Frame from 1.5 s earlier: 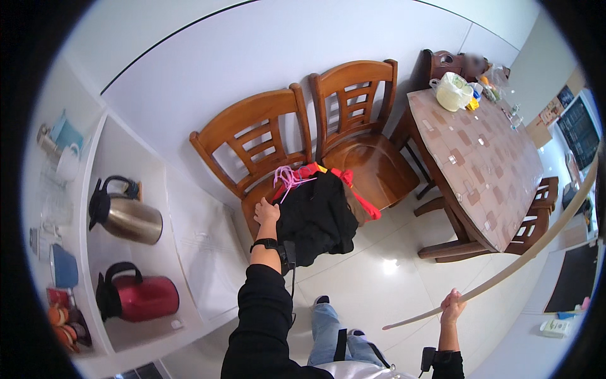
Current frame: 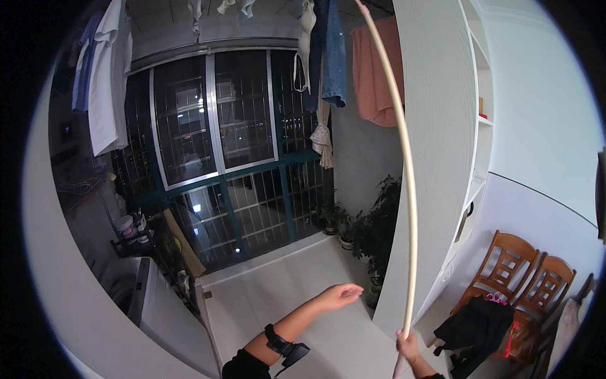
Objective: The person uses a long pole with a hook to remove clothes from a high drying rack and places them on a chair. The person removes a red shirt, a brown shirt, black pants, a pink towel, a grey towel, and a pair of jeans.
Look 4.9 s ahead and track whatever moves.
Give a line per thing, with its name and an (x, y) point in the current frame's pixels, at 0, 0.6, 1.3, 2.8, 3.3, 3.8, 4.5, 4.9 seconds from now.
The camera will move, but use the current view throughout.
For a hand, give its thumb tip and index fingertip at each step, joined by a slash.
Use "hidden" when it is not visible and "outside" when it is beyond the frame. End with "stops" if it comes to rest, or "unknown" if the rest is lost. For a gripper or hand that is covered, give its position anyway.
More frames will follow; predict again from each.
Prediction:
long cream pole with pink hook: (409, 171) (402, 125) (390, 96) (443, 162) (455, 191) (585, 283) hidden (544, 353)
pink towel on hanger: (377, 71) (377, 71) (377, 71) (400, 115) (450, 190) (550, 270) (556, 309) (529, 324)
left hand: (357, 298)/(362, 291) (291, 282)/(295, 279) (288, 259)/(291, 258) (326, 208)/(306, 199) (418, 291)/(425, 270) (507, 323)/(505, 316) (515, 363)/(515, 359) (501, 355)/(497, 359)
right hand: (398, 332)/(399, 338) (408, 167)/(403, 175) (393, 121)/(392, 129) (406, 313)/(409, 316) (429, 352)/(432, 347) outside unknown

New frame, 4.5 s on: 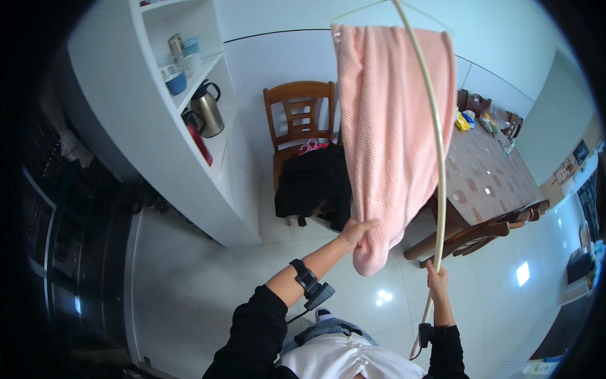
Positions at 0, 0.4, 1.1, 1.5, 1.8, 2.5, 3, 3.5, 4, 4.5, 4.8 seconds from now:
long cream pole with pink hook: (439, 152) (415, 177) (400, 190) (388, 216) (378, 201) (96, 169) (84, 108) (73, 75) (72, 71) (63, 101) (50, 135)
pink towel on hanger: (393, 133) (368, 156) (353, 160) (341, 177) stops
left hand: (377, 221)/(377, 212) (356, 209)/(356, 211) (332, 206)/(330, 203) (284, 242)/(286, 239) (265, 255)/(268, 252) (127, 246)/(134, 237) (126, 270)/(128, 260) (106, 270)/(107, 264) (105, 263)/(106, 257) (104, 257)/(107, 251) (96, 265)/(99, 257)
right hand: (429, 263)/(428, 273) (419, 271)/(420, 282) (411, 244)/(409, 256) (405, 262)/(406, 274) (408, 306)/(411, 311) (244, 315)/(250, 314) (120, 176)/(124, 171) (84, 102)/(85, 106) (83, 108)/(87, 107) (90, 163)/(93, 156) (91, 215)/(93, 205)

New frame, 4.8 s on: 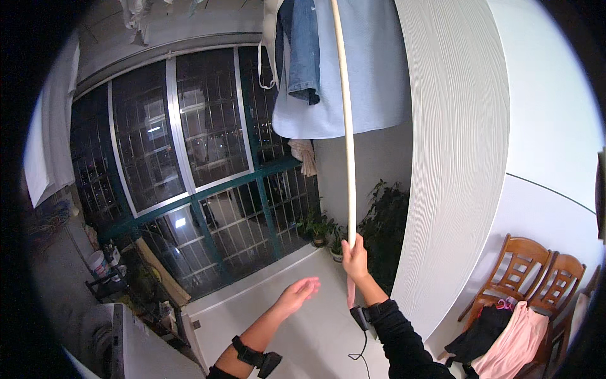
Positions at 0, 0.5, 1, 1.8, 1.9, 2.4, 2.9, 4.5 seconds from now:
long cream pole with pink hook: (347, 128) (354, 170) (437, 205) (588, 263) (583, 278) hidden hidden outside
grey-blue towel on hanger: (355, 76) (295, 109) (407, 189) (546, 237) (537, 249) hidden hidden (519, 346)
left hand: (312, 285)/(317, 279) (364, 283)/(363, 259) (423, 342)/(418, 332) (439, 319)/(365, 325) (472, 309)/(456, 285) unknown
right hand: (344, 243)/(352, 235) (347, 343)/(358, 334) (399, 362)/(400, 366) unknown

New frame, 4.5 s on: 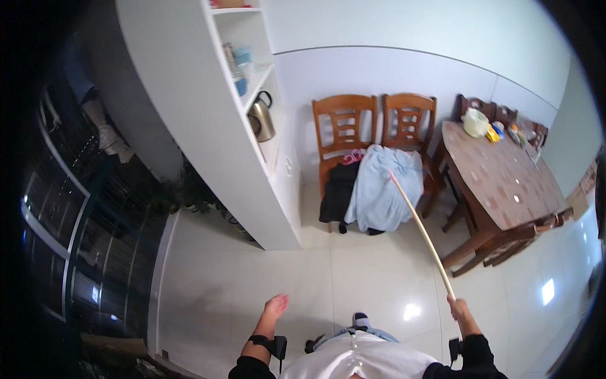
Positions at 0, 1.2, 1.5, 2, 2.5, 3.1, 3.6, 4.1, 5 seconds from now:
long cream pole with pink hook: (425, 237) (111, 134) (89, 125) (89, 93) (84, 106) (144, 131) (186, 155) (202, 170) (129, 57)
blue jeans on purple hanger: hidden hidden hidden hidden hidden (67, 129) (92, 160) (94, 218) (169, 167)
left hand: (281, 294)/(283, 293) (201, 342)/(202, 337) (185, 339)/(186, 333) (178, 329)/(176, 322) (181, 333)/(177, 328) (153, 297)/(154, 294) (83, 225)/(77, 219) (116, 221)/(116, 216) (86, 84)/(101, 91)
right hand: (448, 297)/(451, 310) (157, 194)/(154, 196) (97, 136)/(97, 141) (88, 100)/(92, 98) (86, 112)/(89, 114) (201, 206)/(208, 208) (265, 265)/(274, 268) (304, 281)/(312, 285) (349, 264)/(352, 267)

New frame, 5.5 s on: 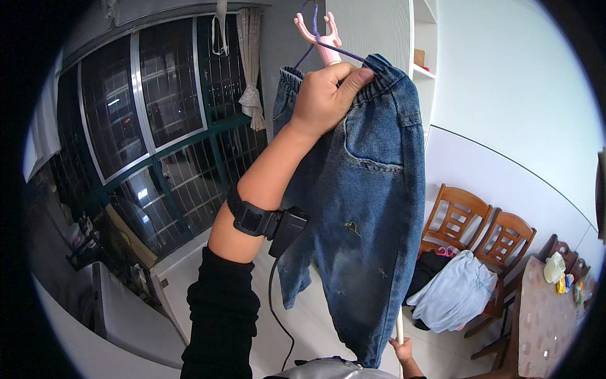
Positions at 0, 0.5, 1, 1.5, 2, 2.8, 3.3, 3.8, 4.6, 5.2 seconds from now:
long cream pole with pink hook: (330, 55) (393, 311) (394, 325) (324, 47) (419, 347) (497, 263) (525, 270) (538, 301) (533, 271) (485, 268)
blue jeans on purple hanger: (355, 185) (325, 174) (344, 170) (364, 175) (420, 205) (483, 213) (500, 214) (508, 253) (493, 222) (487, 192)
left hand: (371, 73)/(356, 81) (264, 63)/(238, 59) (246, 61)/(255, 72) (297, 63)/(286, 80) (392, 86)/(384, 80) (489, 158)/(481, 145) (439, 309)/(438, 300) (442, 323)/(438, 319) (403, 305)/(399, 302) (376, 312)/(377, 304)
right hand: (389, 340)/(395, 347) (384, 340)/(392, 346) (381, 342)/(389, 348) (387, 348)/(393, 353) (407, 359)/(411, 368) (443, 371)/outside (460, 370)/outside outside (468, 368)/outside (440, 345)/(443, 354)

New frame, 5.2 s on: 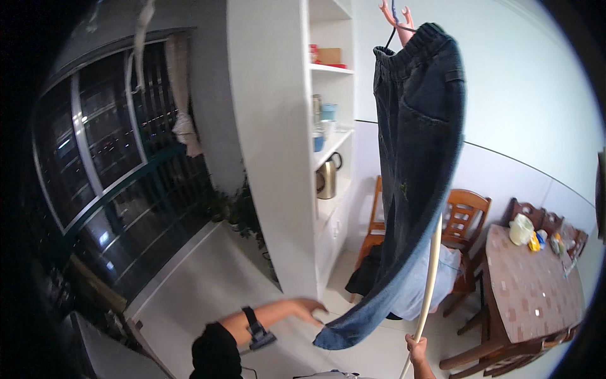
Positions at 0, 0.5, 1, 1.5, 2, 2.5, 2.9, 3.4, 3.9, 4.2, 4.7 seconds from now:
long cream pole with pink hook: (435, 251) (305, 34) (326, 227) (305, 197) (248, 221) (245, 215) (205, 179) (213, 159) (226, 109) (221, 85) (224, 82)
blue jeans on purple hanger: (415, 175) (306, 184) (189, 209) (167, 225) (171, 201) (168, 200) (171, 152) (167, 108) (186, 59) (196, 38) (200, 38)
left hand: (322, 317)/(324, 309) (219, 58)/(225, 46) (130, 89)/(127, 97) (127, 136)/(130, 142) (118, 108)/(122, 107) (117, 100)/(121, 99) (199, 193)/(185, 175) (192, 131)/(195, 124) (183, 218)/(187, 208) (152, 248)/(155, 244) (151, 250)/(153, 246)
right hand: (406, 337)/(411, 344) (360, 342)/(365, 341) (361, 343)/(367, 349) (340, 350)/(341, 352) (330, 360)/(331, 356) (314, 356)/(317, 356) (271, 313)/(278, 316) (277, 320)/(282, 328) (242, 194)/(245, 200) (229, 131)/(234, 137) (228, 116)/(235, 121)

